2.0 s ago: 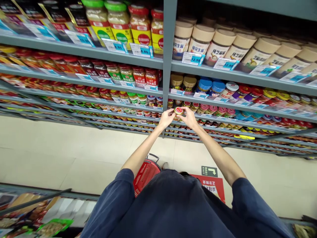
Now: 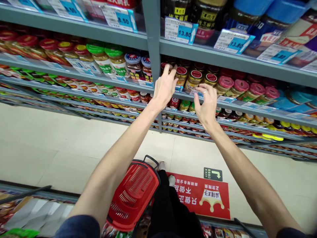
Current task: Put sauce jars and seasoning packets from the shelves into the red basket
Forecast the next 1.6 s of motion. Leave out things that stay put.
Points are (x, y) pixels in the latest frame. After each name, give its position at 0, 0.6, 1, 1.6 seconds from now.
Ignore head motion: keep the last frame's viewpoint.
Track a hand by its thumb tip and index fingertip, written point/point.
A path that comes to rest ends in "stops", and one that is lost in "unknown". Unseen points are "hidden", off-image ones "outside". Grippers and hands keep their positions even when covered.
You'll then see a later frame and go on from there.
left hand: (183, 79)/(180, 71) (170, 89)/(169, 80) (169, 85)/(166, 83) (164, 71)/(167, 74)
right hand: (196, 94)/(194, 88) (184, 93)/(183, 88) (182, 86)/(181, 86) (181, 78)/(181, 77)

